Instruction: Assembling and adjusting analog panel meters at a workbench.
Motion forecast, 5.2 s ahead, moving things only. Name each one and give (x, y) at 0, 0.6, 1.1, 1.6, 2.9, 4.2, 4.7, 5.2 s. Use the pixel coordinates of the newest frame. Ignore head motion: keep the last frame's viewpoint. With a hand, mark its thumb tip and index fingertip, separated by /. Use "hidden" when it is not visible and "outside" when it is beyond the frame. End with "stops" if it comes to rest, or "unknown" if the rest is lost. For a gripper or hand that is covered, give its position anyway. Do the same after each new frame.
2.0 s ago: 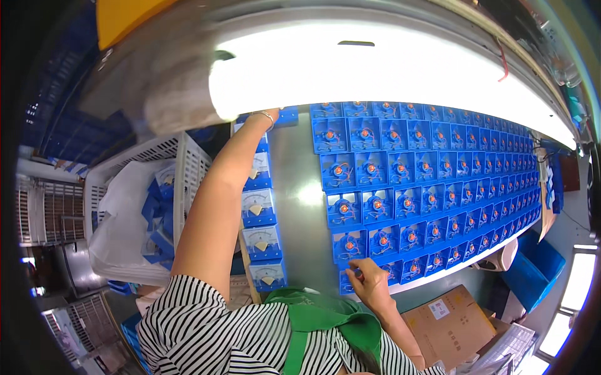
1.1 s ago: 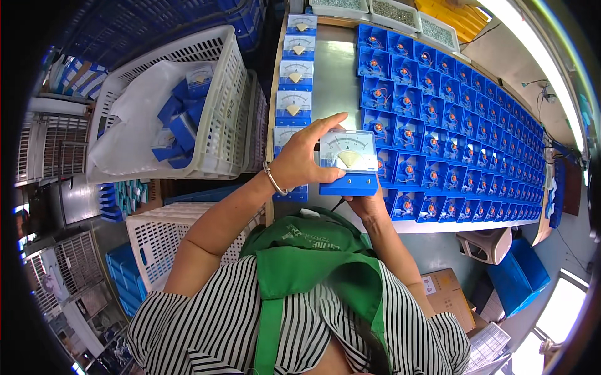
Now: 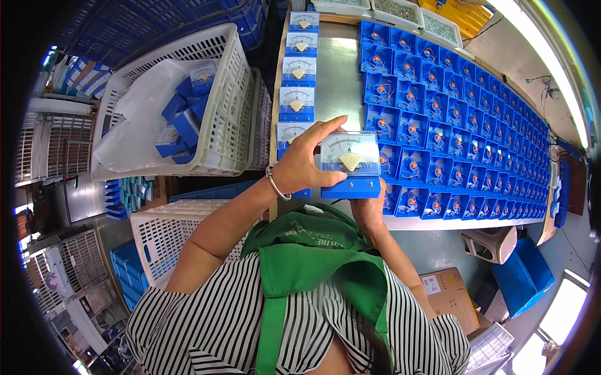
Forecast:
blue analog panel meter: (350, 165) (337, 171) (337, 180) (333, 179) (330, 178) (342, 89) stops
blue analog panel meter: (300, 192) hidden hidden hidden hidden (308, 174) (333, 167) (336, 165)
red-handled screwdriver: hidden (379, 178) (379, 183) (361, 204) (368, 182) (362, 162) (336, 205) hidden
left hand: (339, 179)/(344, 119) (331, 186)/(339, 131) (329, 194)/(342, 140) (324, 193)/(338, 143) (322, 193)/(332, 140) (305, 189)/(304, 148) (326, 181)/(324, 119) (330, 179)/(322, 118)
right hand: (355, 175)/(351, 173) (376, 180)/(378, 158) (371, 188)/(375, 163) (349, 214)/(342, 198) (363, 184)/(368, 171) (346, 160)/(344, 160) (336, 174)/(333, 165) (342, 174)/(340, 172)

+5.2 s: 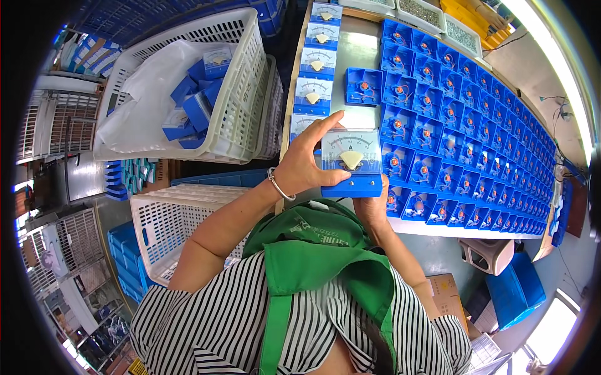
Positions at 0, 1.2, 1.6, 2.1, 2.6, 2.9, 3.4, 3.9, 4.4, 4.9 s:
blue analog panel meter: (351, 164) (337, 167) (338, 175) (335, 176) (331, 174) (330, 174) (330, 172) (328, 175) (328, 172) (347, 168)
red-handled screwdriver: hidden (378, 168) (373, 173) (372, 177) (343, 211) (353, 197) (353, 188) (365, 187) (377, 181) hidden
left hand: (345, 178)/(342, 115) (336, 180)/(339, 121) (332, 188)/(344, 131) (329, 188)/(343, 134) (325, 187)/(338, 136) (325, 187)/(337, 136) (325, 186)/(334, 135) (325, 189)/(331, 135) (323, 184)/(332, 132) (341, 181)/(339, 118)
right hand: (355, 174)/(353, 171) (375, 171)/(381, 150) (372, 180)/(376, 153) (367, 183)/(375, 158) (348, 225)/(335, 213) (342, 203)/(348, 186) (346, 194)/(349, 178) (357, 191)/(362, 179) (380, 190)/(383, 176) (351, 182)/(349, 186)

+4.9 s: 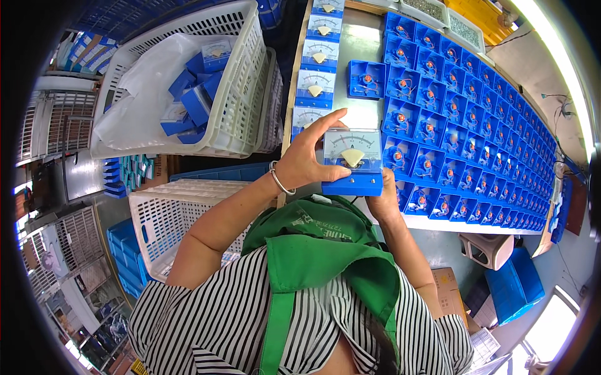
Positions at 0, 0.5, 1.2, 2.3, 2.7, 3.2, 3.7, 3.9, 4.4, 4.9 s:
blue analog panel meter: (352, 162) (351, 172) (349, 172) (339, 152) (363, 103) (368, 75) stops
blue analog panel meter: (307, 120) (307, 120) (307, 120) (307, 120) (313, 130) (338, 148) (353, 162) (351, 163) (350, 162) (342, 155)
red-handled screwdriver: hidden hidden hidden (368, 198) (368, 191) (368, 184) (349, 198) (349, 198) (348, 198) (386, 170)
left hand: (346, 175)/(343, 111) (346, 185)/(345, 122) (344, 183)/(345, 125) (334, 167)/(330, 114) (305, 145)/(312, 109) (333, 162)/(336, 112) unknown
right hand: (355, 176)/(353, 181) (357, 181)/(351, 180) (356, 182)/(351, 177) (374, 162)/(365, 167) (345, 116)/(349, 115) (354, 160)/(350, 161) (354, 171)/(350, 161) (352, 174)/(350, 166) (351, 174)/(348, 168) (378, 161)/(379, 148)

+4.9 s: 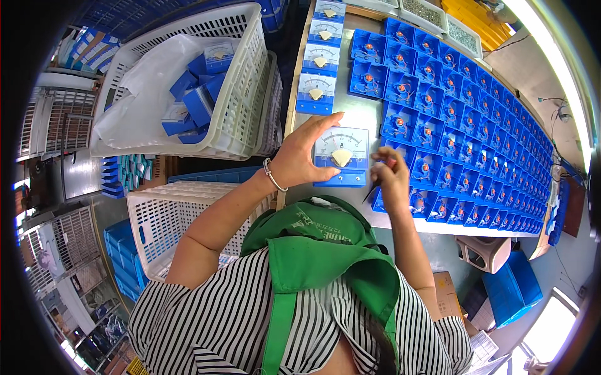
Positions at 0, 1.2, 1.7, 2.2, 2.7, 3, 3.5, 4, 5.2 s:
blue analog panel meter: (341, 157) (337, 166) (337, 168) (337, 169) (337, 170) (337, 171) (344, 186) (343, 162) (368, 94)
blue analog panel meter: (316, 94) (316, 94) (316, 94) (316, 94) (316, 94) (316, 94) (316, 94) (316, 94) (351, 157)
red-handled screwdriver: (384, 172) (366, 194) (372, 177) (370, 189) (375, 179) (413, 171) (383, 150) (372, 200) (353, 197)
left hand: (336, 174)/(342, 115) (331, 181)/(340, 127) (331, 182)/(341, 128) unknown
right hand: (376, 163)/(377, 150) (356, 206)/(352, 186) (358, 180)/(380, 168) (358, 200)/(361, 186) (367, 182)/(377, 170) (385, 171)/(391, 161) (365, 147)/(370, 149) (369, 165)/(361, 176) (351, 167)/(351, 167)

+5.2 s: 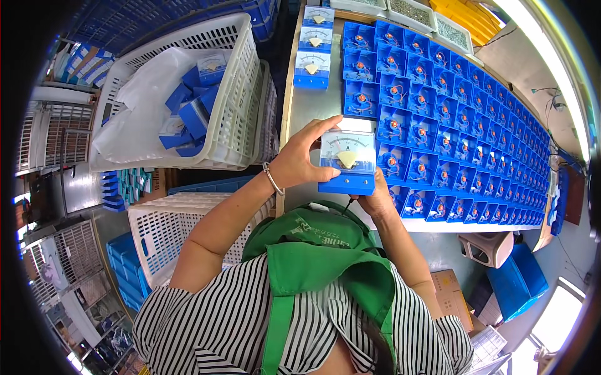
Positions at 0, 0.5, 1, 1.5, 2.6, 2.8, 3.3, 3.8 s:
blue analog panel meter: (347, 162) (349, 166) (335, 157) (341, 175) stops
red-handled screwdriver: (351, 202) (345, 202) (377, 169) (380, 173) (371, 186) (372, 181) (376, 188) (377, 183)
left hand: (334, 175)/(340, 117) (336, 179)/(341, 121) (326, 172)/(330, 120) (331, 185)/(340, 133) (329, 188)/(337, 136) stops
right hand: (349, 172)/(348, 172) (350, 177)/(349, 180) (367, 169)/(367, 160) (381, 174)/(384, 158) (354, 185)/(372, 171) (354, 182)/(376, 170) (366, 193)/(372, 181) (370, 183)/(378, 172)

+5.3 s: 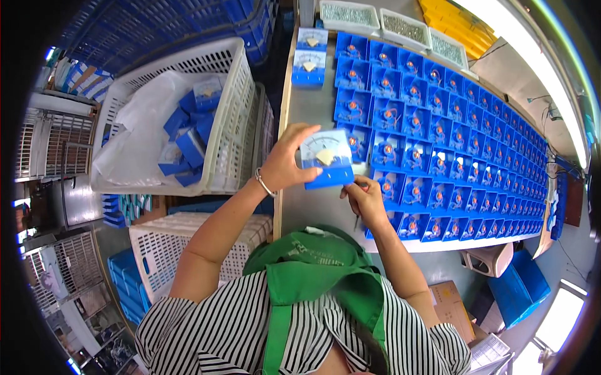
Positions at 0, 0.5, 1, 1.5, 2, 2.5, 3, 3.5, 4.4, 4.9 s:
blue analog panel meter: (327, 158) (342, 200) (346, 199) (340, 194) (336, 207) (333, 208) (332, 207) (331, 207) (332, 209) (341, 203)
red-handled screwdriver: (360, 210) (348, 235) (340, 231) (351, 227) (371, 211) (357, 234) (366, 214) (364, 224) (375, 218) (354, 234)
left hand: (315, 167)/(315, 123) (331, 213)/(336, 153) (335, 214)/(337, 155) (331, 208)/(332, 152) (329, 218)/(336, 168) (325, 221)/(334, 171) unknown
right hand: (346, 184)/(343, 189) (343, 205)/(342, 204) (348, 205)/(346, 207) (354, 199)/(352, 196) (367, 213)/(371, 195) (348, 239)/(345, 219) (347, 216)/(366, 208) (351, 228)/(357, 217) (372, 218)/(375, 209) (350, 213)/(346, 213)

